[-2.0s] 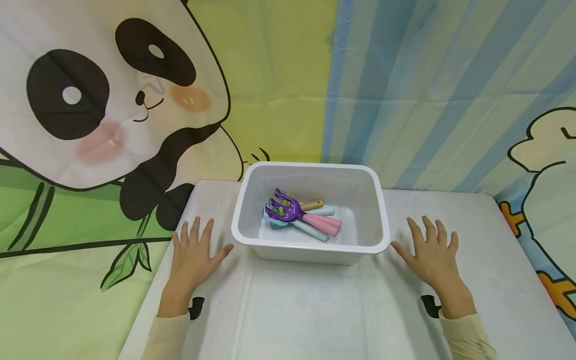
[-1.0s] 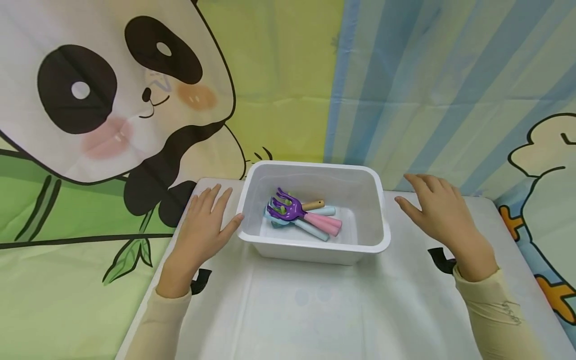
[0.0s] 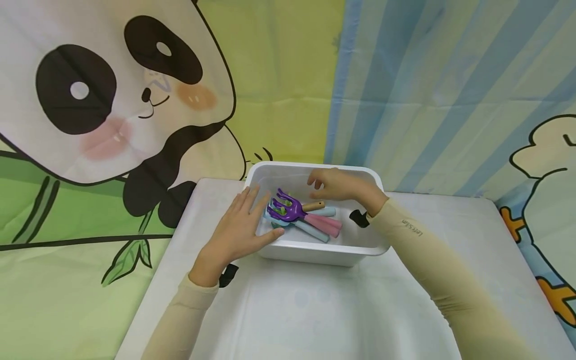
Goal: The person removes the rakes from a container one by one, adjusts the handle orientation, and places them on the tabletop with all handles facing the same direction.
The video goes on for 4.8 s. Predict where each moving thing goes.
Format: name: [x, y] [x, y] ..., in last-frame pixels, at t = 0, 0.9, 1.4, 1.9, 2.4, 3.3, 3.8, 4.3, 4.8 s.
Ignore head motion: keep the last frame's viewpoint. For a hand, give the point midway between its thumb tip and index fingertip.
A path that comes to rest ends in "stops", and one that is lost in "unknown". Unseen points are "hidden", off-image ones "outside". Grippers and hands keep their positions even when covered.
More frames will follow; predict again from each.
purple rake with pink handle: [304, 216] [304, 216] [303, 217] [304, 218] [305, 216] [359, 187] [410, 189] [417, 221] [405, 226]
right hand: [307, 192] [306, 225] [307, 226] [308, 225] [307, 222] [362, 194] [408, 195] [413, 224] [402, 229]

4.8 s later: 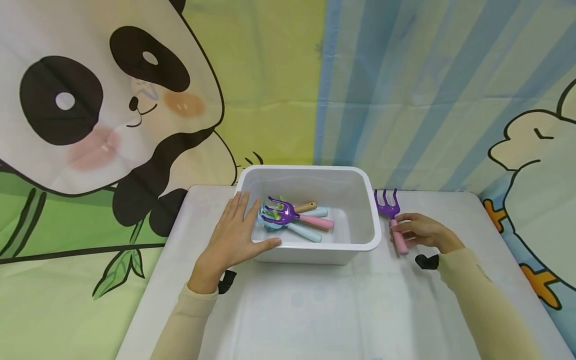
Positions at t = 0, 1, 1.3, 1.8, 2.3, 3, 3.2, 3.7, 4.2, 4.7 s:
right hand: [392, 226] [390, 226] [391, 227] [392, 205] [375, 183] [313, 182] [304, 191] [296, 207] [303, 221] [301, 221]

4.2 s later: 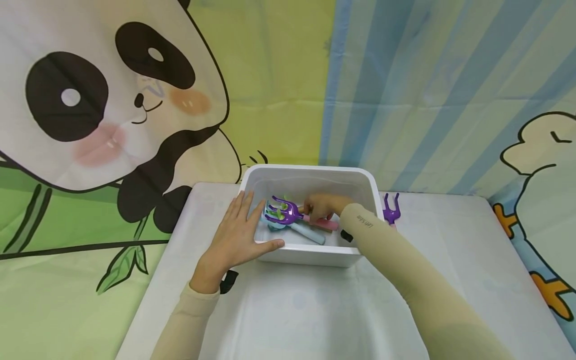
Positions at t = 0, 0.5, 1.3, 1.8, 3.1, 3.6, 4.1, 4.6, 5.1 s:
purple rake with pink handle: [303, 217] [303, 217] [305, 216] [302, 203] [386, 191] [421, 211] [429, 227] [420, 227] [419, 227]
right hand: [307, 222] [305, 222] [306, 222] [304, 210] [387, 198] [419, 215] [425, 230] [419, 231] [419, 231]

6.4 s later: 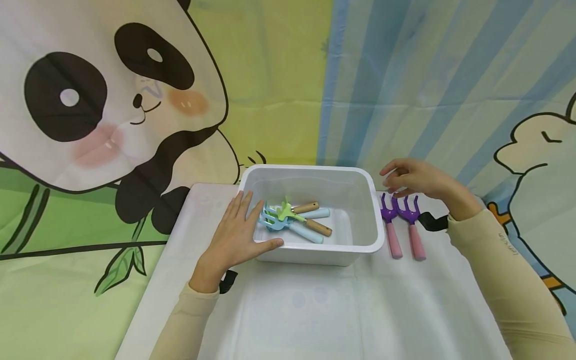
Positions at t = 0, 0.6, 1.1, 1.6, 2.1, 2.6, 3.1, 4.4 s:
light blue rake: [292, 225] [292, 225] [292, 225] [292, 225] [292, 225] [289, 228] [290, 233] [319, 196]
right hand: [382, 180] [322, 184] [295, 205] [294, 219] [293, 229] [291, 234] [296, 238] [324, 205]

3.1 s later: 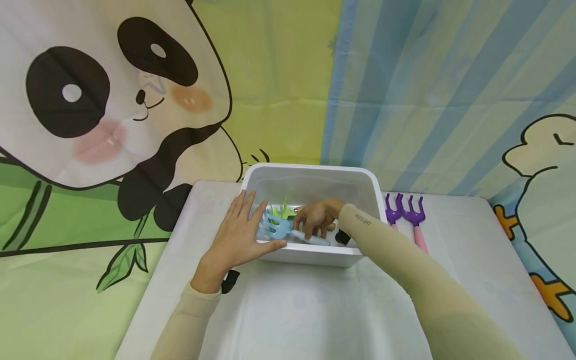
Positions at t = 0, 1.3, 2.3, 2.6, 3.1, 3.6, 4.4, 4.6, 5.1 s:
light blue rake: [293, 233] [324, 196] [427, 204] [449, 213] [456, 225] [451, 230] [446, 229] stops
right hand: [298, 238] [329, 205] [429, 214] [449, 222] [455, 233] [452, 239] [449, 235] [450, 234] [451, 219]

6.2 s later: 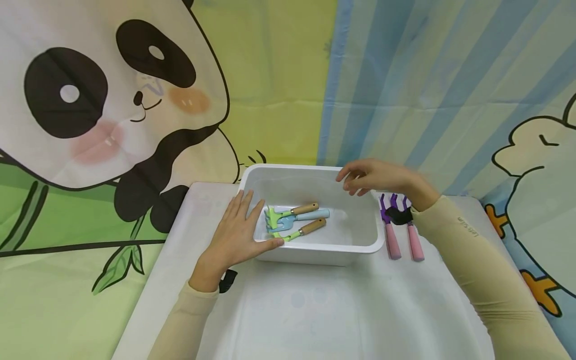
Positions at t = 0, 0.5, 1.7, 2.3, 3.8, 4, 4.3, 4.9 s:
green rake with wooden handle: [300, 232] [300, 232] [299, 234] [300, 240] [337, 197] [348, 194] [372, 197] [410, 236]
right hand: [340, 185] [299, 201] [304, 234] [308, 242] [344, 205] [353, 203] [376, 209] [410, 247]

